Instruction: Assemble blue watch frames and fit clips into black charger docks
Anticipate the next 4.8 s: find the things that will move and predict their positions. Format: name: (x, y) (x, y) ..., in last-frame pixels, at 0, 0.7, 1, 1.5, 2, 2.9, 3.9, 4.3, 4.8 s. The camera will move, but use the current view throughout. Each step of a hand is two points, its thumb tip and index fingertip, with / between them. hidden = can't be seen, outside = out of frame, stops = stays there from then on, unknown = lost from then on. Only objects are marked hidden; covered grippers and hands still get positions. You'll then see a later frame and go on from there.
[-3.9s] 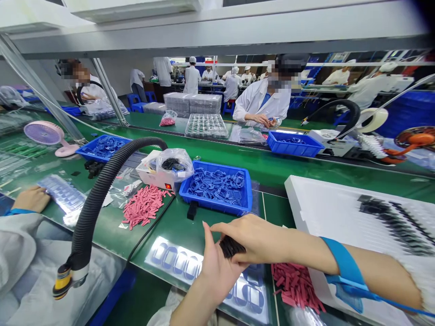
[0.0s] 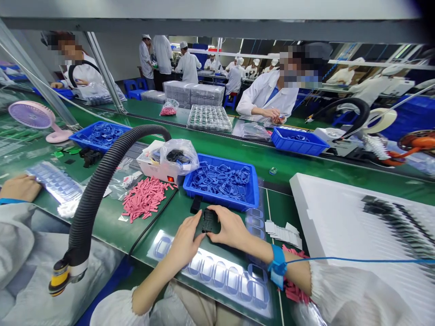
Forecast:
stack of black rectangular panels: (211, 221) (212, 214) (212, 216) (214, 216) (215, 232) (214, 215) (210, 212) (209, 214) (209, 210)
left hand: (203, 233)/(205, 211) (207, 228)/(205, 204) (208, 228)/(207, 201) (210, 228)/(207, 202) (209, 243)/(207, 214) (210, 229)/(208, 203) (209, 221)/(205, 200) (207, 211)/(206, 198) (212, 231)/(216, 206)
right hand: (211, 234)/(208, 210) (212, 226)/(210, 203) (213, 226)/(208, 204) (214, 226)/(211, 203) (217, 242)/(212, 216) (215, 228)/(216, 206) (216, 236)/(220, 207) (199, 228)/(215, 205) (238, 269)/(239, 232)

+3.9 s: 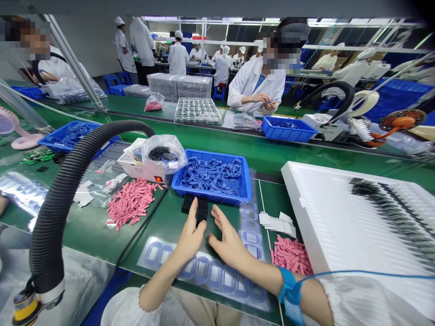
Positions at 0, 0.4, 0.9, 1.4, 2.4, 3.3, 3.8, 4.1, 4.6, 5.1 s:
stack of black rectangular panels: hidden hidden hidden hidden hidden (433, 183) (384, 181) (410, 177) outside (414, 272)
left hand: (201, 221)/(196, 199) (198, 211)/(197, 196) (204, 232)/(206, 205) (197, 248)/(199, 232) (195, 228)/(195, 225) unknown
right hand: (209, 236)/(212, 205) (191, 230)/(207, 203) (232, 271)/(232, 230) (263, 286)/(250, 280) (205, 231)/(202, 232) (371, 249)/(353, 245) (366, 181)/(361, 175) (387, 181)/(382, 183) (364, 216)/(351, 202) (362, 181)/(358, 175)

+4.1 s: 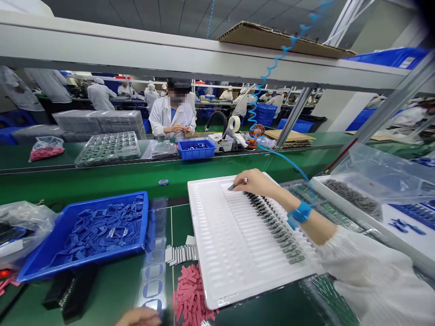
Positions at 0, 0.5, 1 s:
stack of black rectangular panels: (233, 187) (198, 307) (174, 308)
right hand: (232, 189)/(234, 190) (214, 230)/(208, 219) (237, 186)/(235, 182)

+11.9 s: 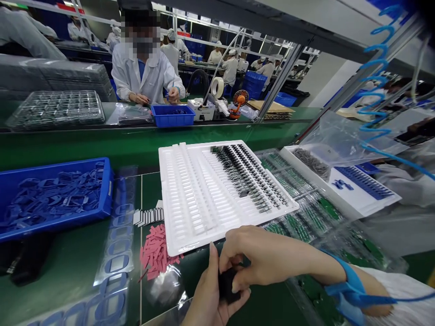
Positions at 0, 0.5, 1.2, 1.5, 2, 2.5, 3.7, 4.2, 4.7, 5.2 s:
stack of black rectangular panels: (229, 284) (220, 287) (208, 285) (205, 288) (196, 289) (198, 287) (189, 284) (141, 304) outside outside
left hand: (218, 240)/(239, 259) (211, 239)/(227, 261) (204, 247)/(217, 260) (202, 250)/(213, 264) (196, 248)/(206, 262) (196, 248)/(206, 261) (189, 246)/(200, 260) (140, 265)/(162, 270) (21, 309)/(64, 297) (16, 309)/(28, 311)
right hand: (232, 291)/(224, 281) (248, 193)/(244, 190) (248, 193)/(244, 188) (245, 192)/(240, 189) (245, 187)/(242, 187) (248, 197)/(245, 198) (239, 201)/(236, 195) (148, 319)/(141, 302) outside outside

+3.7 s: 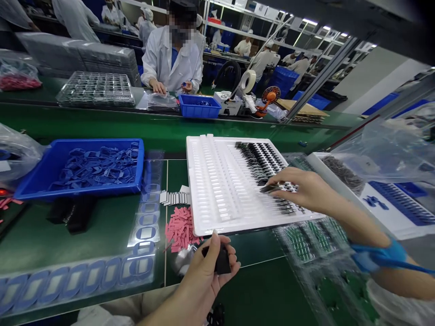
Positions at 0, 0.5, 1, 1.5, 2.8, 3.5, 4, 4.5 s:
stack of black rectangular panels: (220, 259) (181, 264) (92, 268) (67, 271) (66, 270) (39, 281) (12, 277) (35, 256)
left hand: (221, 227)/(229, 241) (180, 233)/(197, 242) (88, 247)/(115, 247) (76, 248)/(86, 252) (37, 248)/(92, 230) (39, 262)/(59, 249) (14, 264)/(30, 240) (19, 278)/(24, 246)
right hand: (269, 196)/(264, 190) (195, 275)/(185, 262) (85, 281)/(82, 271) (43, 273)/(47, 266) (49, 301)/(53, 270) (28, 302)/(0, 268) (8, 283)/outside (32, 268)/(33, 241)

